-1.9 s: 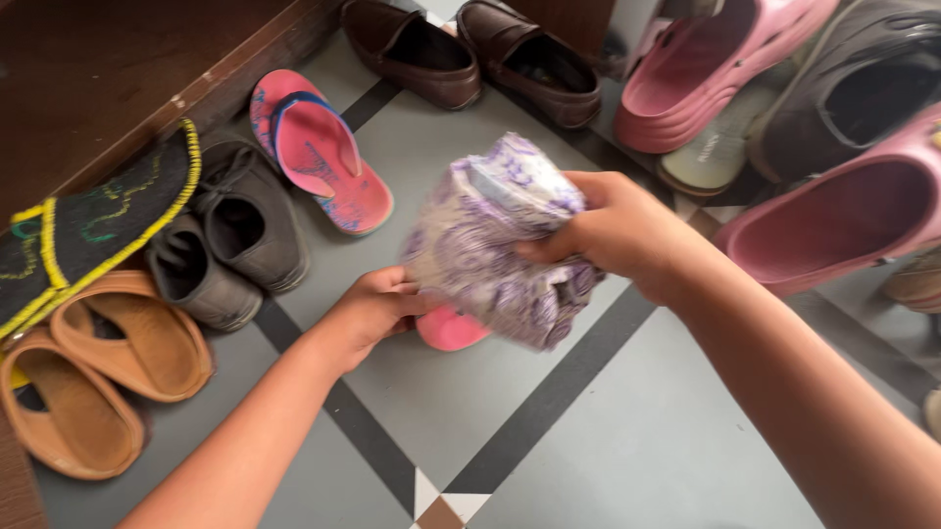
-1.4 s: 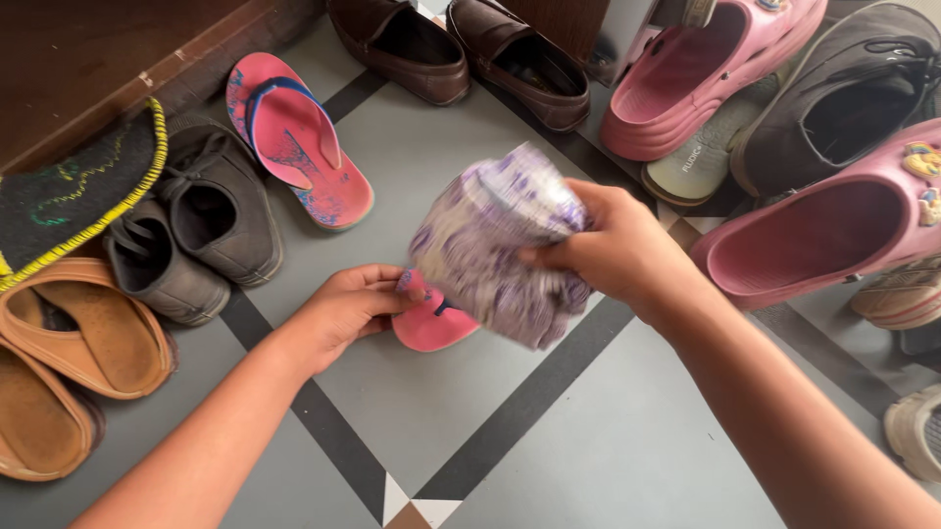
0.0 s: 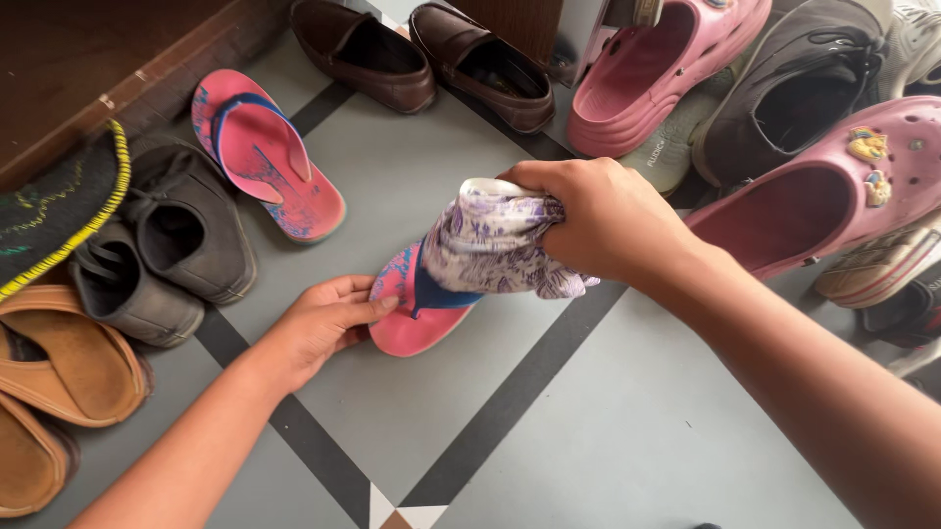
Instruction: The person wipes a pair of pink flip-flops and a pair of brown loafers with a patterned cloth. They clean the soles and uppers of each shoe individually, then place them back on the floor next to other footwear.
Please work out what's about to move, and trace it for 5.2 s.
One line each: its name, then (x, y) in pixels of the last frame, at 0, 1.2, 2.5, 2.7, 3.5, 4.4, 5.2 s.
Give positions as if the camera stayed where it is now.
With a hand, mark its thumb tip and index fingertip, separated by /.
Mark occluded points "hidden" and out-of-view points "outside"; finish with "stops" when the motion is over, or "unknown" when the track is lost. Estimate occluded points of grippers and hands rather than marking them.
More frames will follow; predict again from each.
pink flip-flop with blue strap: (423, 298) (467, 262) (448, 263) (436, 273) (433, 275) (424, 281) (445, 267)
purple and white patterned cloth: (497, 240) (579, 179) (555, 179) (506, 197) (532, 225) (512, 243) (559, 205)
right hand: (563, 234)/(507, 190) (624, 186)/(604, 124) (589, 181)/(587, 123) (529, 206)/(531, 152) (557, 236)/(554, 189) (536, 256)/(522, 198) (576, 212)/(580, 160)

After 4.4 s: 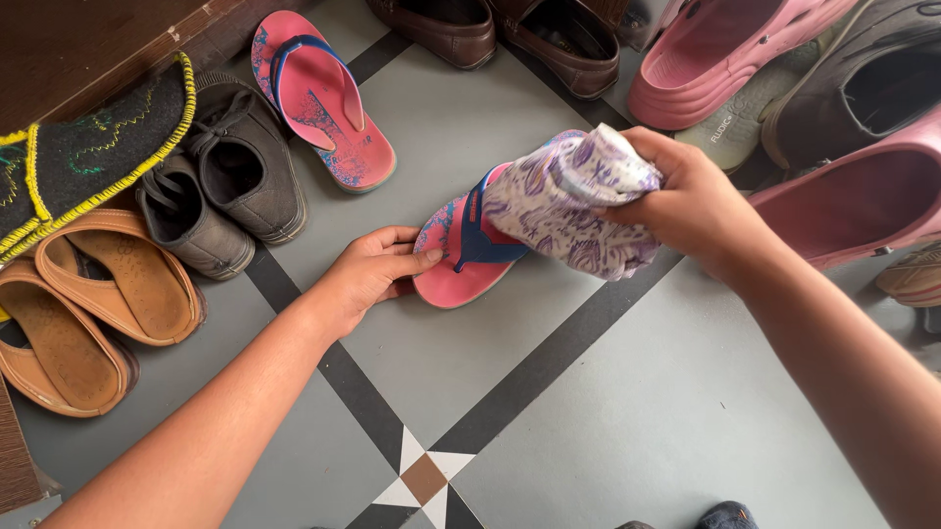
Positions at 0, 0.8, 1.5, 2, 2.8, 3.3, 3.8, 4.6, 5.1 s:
pink flip-flop with blue strap: (473, 238) (496, 225) (500, 219) (483, 214) (499, 218) (474, 227) (455, 226) (508, 228) (441, 252)
purple and white patterned cloth: (573, 201) (626, 164) (612, 146) (581, 148) (622, 160) (565, 177) (543, 187) (636, 169) (520, 249)
left hand: (437, 252)/(435, 241) (436, 253)/(434, 241) (441, 233)/(443, 211) (431, 218)/(425, 187) (430, 229)/(431, 198) (427, 233)/(429, 201) (424, 229)/(430, 197) (421, 231)/(418, 205) (397, 251)/(396, 221)
right hand: (599, 216)/(588, 155) (645, 172)/(656, 116) (650, 156)/(654, 80) (637, 180)/(612, 130) (673, 191)/(643, 141) (618, 224)/(580, 178) (593, 235)/(561, 187) (681, 204)/(654, 153) (574, 287)/(529, 230)

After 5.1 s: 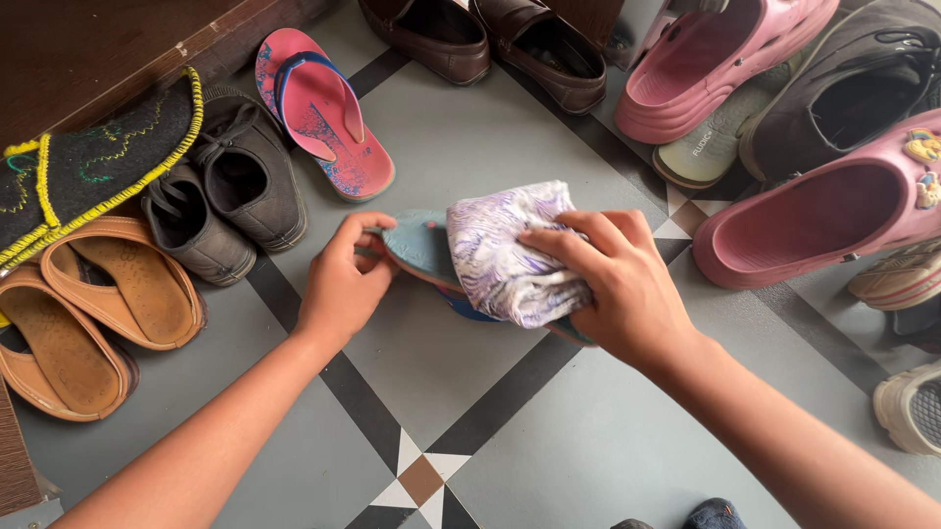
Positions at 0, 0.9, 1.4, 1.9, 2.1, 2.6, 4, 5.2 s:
pink flip-flop with blue strap: (438, 257) (425, 163) (434, 169) (426, 158) (444, 162) (435, 160) (433, 240) (390, 242)
purple and white patterned cloth: (515, 253) (518, 90) (585, 214) (530, 181) (626, 202) (549, 209) (515, 170) (445, 199)
left hand: (396, 256)/(394, 227) (341, 132)/(367, 133) (348, 141)/(369, 151) (369, 133)/(378, 140) (356, 136)/(369, 144) (380, 141)/(381, 147) (345, 238)/(367, 193) (367, 237)/(367, 216)
right hand: (566, 290)/(524, 235) (578, 139)/(547, 41) (653, 243)/(582, 206) (615, 206)/(518, 186) (712, 198)/(630, 181) (636, 227)/(545, 210) (640, 192)/(531, 154) (515, 220)/(442, 195)

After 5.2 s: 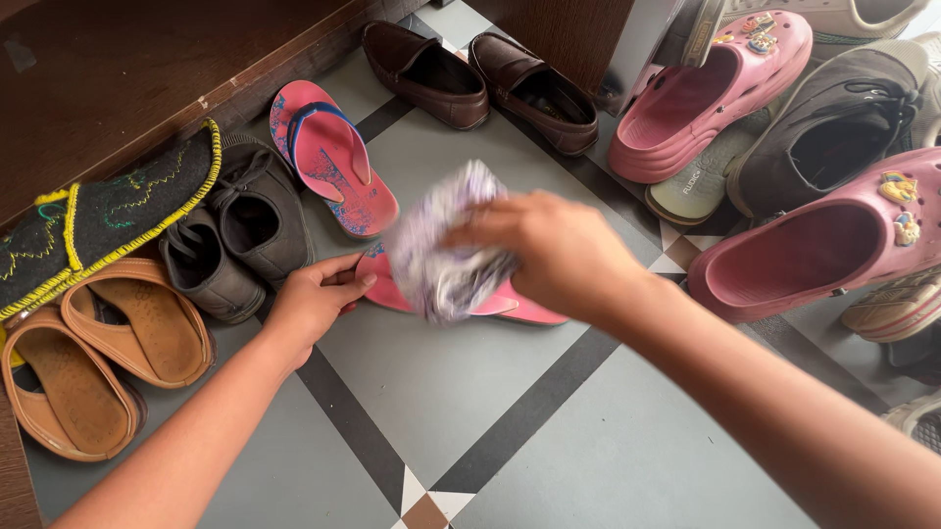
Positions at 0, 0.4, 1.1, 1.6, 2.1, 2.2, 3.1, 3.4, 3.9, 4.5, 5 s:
pink flip-flop with blue strap: (394, 282) (452, 277) (456, 371) (456, 369) (452, 382) (450, 378) (464, 369) (475, 358) (403, 318) (457, 274) (457, 262)
purple and white patterned cloth: (448, 245) (556, 264) (581, 278) (543, 267) (499, 284) (536, 282) (538, 257) (599, 266) (465, 291) (565, 217) (560, 227)
left hand: (372, 278)/(372, 258) (370, 278)/(370, 257) (388, 283)/(392, 260) (388, 281)/(390, 260) (394, 280)/(398, 262) (395, 279)/(400, 260) (393, 283)/(399, 263) (393, 285)/(393, 272) (398, 320)/(378, 315) (415, 330)/(392, 350) (409, 342)/(403, 362)
right hand: (513, 265)/(446, 243) (621, 265)/(550, 245) (609, 269)/(562, 234) (562, 244)/(536, 231) (520, 271)/(498, 253) (554, 261)/(535, 246) (567, 251)/(555, 238) (618, 244)/(601, 201) (527, 321)/(453, 271) (602, 256)/(555, 209) (606, 269)/(550, 221)

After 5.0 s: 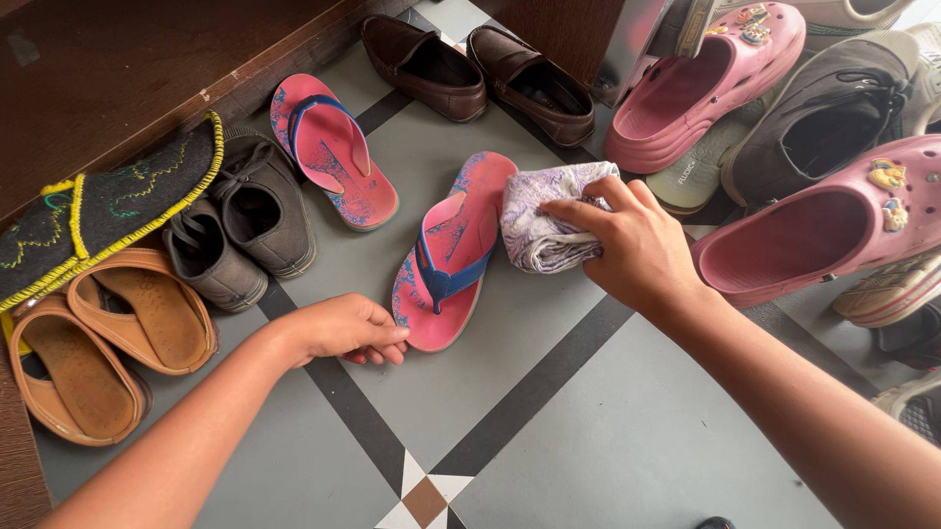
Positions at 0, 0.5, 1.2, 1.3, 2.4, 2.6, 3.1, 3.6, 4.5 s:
pink flip-flop with blue strap: (453, 253) (449, 226) (445, 220) (447, 240) (420, 282) (417, 285) (444, 279) (467, 279) (438, 286)
purple and white patterned cloth: (553, 216) (497, 289) (477, 308) (498, 368) (532, 275) (511, 251) (551, 250) (591, 237) (542, 266)
left hand: (406, 331)/(400, 351) (413, 294)/(398, 340) (418, 288)/(404, 331) (415, 287)/(400, 328) (393, 275)/(385, 250) stops
right hand: (598, 257)/(543, 210) (538, 322)/(489, 286) (536, 330)/(485, 299) (529, 356)/(482, 331) (538, 274)/(527, 261) (521, 250)/(512, 235) (561, 251)/(560, 243) (609, 226)/(601, 218) (555, 261)/(552, 232)

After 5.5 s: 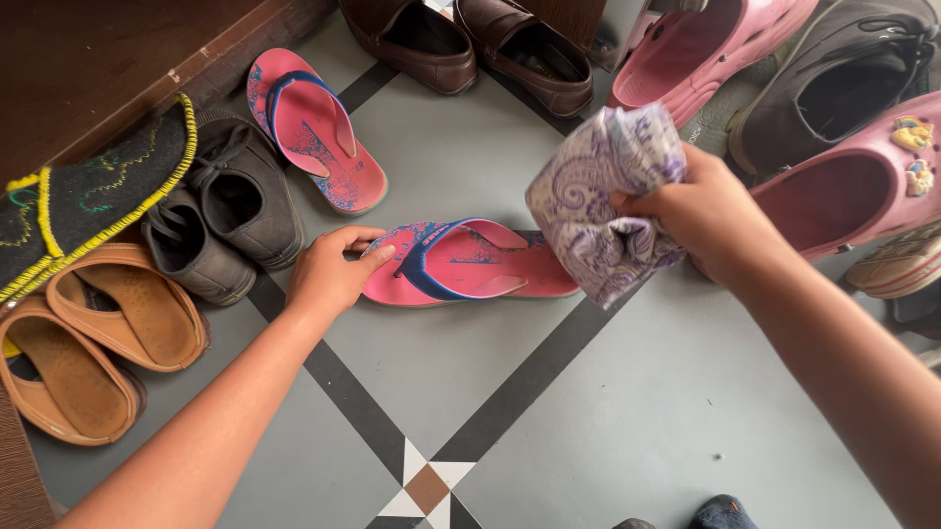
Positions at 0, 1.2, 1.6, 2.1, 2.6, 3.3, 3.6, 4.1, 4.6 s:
pink flip-flop with blue strap: (468, 264) (482, 258) (455, 263) (462, 262) (485, 264) (464, 226) (476, 216) (471, 188) (493, 165)
purple and white patterned cloth: (610, 203) (626, 178) (565, 255) (571, 233) (676, 153) (560, 204) (605, 174) (629, 184) (636, 203)
left hand: (390, 253)/(376, 234) (394, 257)/(379, 243) (394, 257)/(382, 246) (393, 258)/(380, 244) (415, 274)/(409, 267) (408, 225)/(392, 200) (405, 213)/(395, 187) (406, 142)/(395, 103) (379, 133)/(334, 64)
right hand: (614, 203)/(614, 166) (635, 187)/(659, 150) (577, 260)/(574, 217) (587, 237)/(580, 194) (678, 168)/(690, 117) (607, 223)/(571, 157) (624, 190)/(626, 146) (645, 192)/(633, 170) (644, 202)/(643, 168)

